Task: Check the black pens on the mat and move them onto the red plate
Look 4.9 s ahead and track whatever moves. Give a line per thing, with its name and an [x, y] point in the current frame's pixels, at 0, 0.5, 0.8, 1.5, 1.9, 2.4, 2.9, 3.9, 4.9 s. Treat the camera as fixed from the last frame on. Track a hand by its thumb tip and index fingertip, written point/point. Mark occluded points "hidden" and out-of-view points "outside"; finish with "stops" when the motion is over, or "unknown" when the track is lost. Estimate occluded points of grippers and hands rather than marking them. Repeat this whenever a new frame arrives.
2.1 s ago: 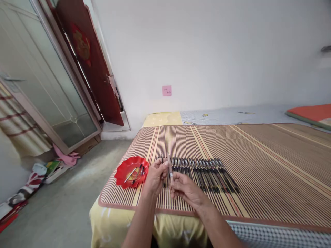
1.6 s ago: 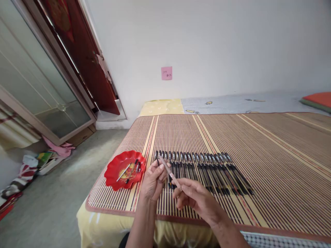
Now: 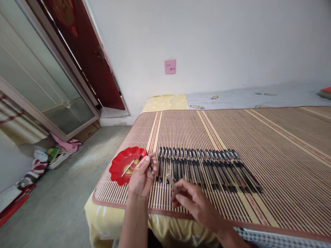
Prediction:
thin black pen refill: [149, 165] [143, 162] [159, 168] [187, 180] [197, 181] [188, 178] [190, 180] [197, 178] [194, 174]
left hand: [151, 156]/[153, 155] [142, 156]/[145, 152] [156, 159]/[157, 154] [185, 170]/[188, 169] [142, 161]/[143, 159] [143, 165]/[143, 161] [143, 166]/[144, 167] [159, 161]/[156, 158] [179, 171]/[174, 167]
right hand: [174, 196]/[172, 197] [178, 195]/[174, 193] [172, 191]/[172, 184] [190, 186]/[190, 183] [197, 182]/[197, 183] [194, 182]/[193, 182] [193, 181]/[192, 181] [195, 178]/[193, 177] [202, 176]/[198, 176]

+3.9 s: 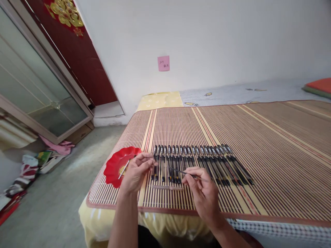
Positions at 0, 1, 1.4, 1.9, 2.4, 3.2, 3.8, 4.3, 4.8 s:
thin black pen refill: [190, 174] [187, 171] [178, 170] [180, 169] [172, 178] hidden hidden hidden hidden
black pen with clear barrel: [132, 167] [132, 167] [132, 167] [132, 167] [132, 167] [132, 167] [139, 165] [154, 172] [227, 186]
left hand: [153, 160]/[150, 157] [173, 169]/[168, 165] [167, 163]/[164, 160] [172, 161]/[171, 160] [167, 155]/[169, 159] [132, 160]/[129, 162] [138, 162]/[134, 163] [151, 160]/[146, 167] [214, 166]/[204, 172]
right hand: [189, 174]/[186, 174] [195, 172]/[192, 172] [185, 174]/[184, 176] [185, 172]/[184, 179] [178, 183]/[176, 179] [183, 178]/[178, 179] [182, 177]/[178, 180] [182, 177]/[177, 173] [228, 155]/[225, 158]

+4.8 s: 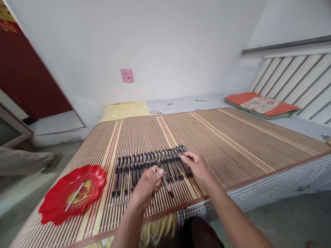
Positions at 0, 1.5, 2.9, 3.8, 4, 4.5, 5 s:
black pen with clear barrel: [165, 182] [163, 178] [146, 182] [151, 180] [151, 179] [155, 180] [195, 159]
left hand: [165, 167]/[160, 175] [164, 167]/[162, 173] [153, 162]/[156, 165] [158, 163]/[162, 167] [158, 163]/[162, 167] [157, 162]/[162, 159] [164, 165]/[165, 161]
right hand: [180, 155]/[180, 159] [187, 145]/[184, 145] [195, 160]/[192, 159] [195, 158]/[193, 158] [196, 156]/[195, 157] [158, 186]/[160, 190] [195, 162]/[195, 164]

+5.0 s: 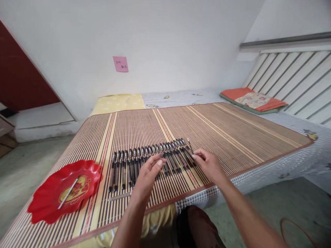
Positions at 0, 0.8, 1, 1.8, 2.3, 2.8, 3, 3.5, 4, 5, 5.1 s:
translucent white pen: [122, 197] [122, 197] [122, 197] [122, 197] [122, 197] [121, 198] [118, 198] [116, 199] [123, 157] [137, 148] [137, 147]
left hand: [162, 160]/[163, 155] [160, 160]/[162, 161] [161, 161]/[163, 162] [140, 156]/[142, 155] [103, 154]/[109, 154] [73, 162]/[80, 163] [80, 162]/[85, 161] [100, 158]/[106, 158] [137, 165]/[138, 164] [146, 159]/[148, 164] [146, 158]/[146, 163]
right hand: [192, 156]/[192, 158] [197, 155]/[194, 157] [196, 155]/[194, 157] [196, 155]/[192, 155] [198, 155]/[194, 154] [143, 190]/[141, 193] [146, 192]/[143, 195] [142, 189]/[142, 191] [138, 148]/[142, 151] [148, 142]/[148, 146] [149, 142]/[147, 144]

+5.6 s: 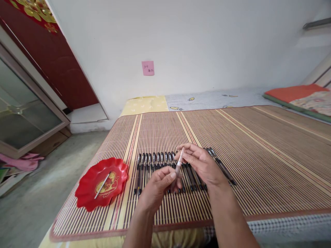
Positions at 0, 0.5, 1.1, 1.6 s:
translucent white pen: [177, 169] [174, 166] [169, 167] [174, 166]
left hand: [177, 171]/[179, 179] [177, 171]/[168, 175] [169, 168]/[167, 171] [172, 166]/[171, 176]
right hand: [182, 153]/[177, 149] [180, 154]/[178, 151] [177, 151]/[174, 155] [179, 151]/[176, 157]

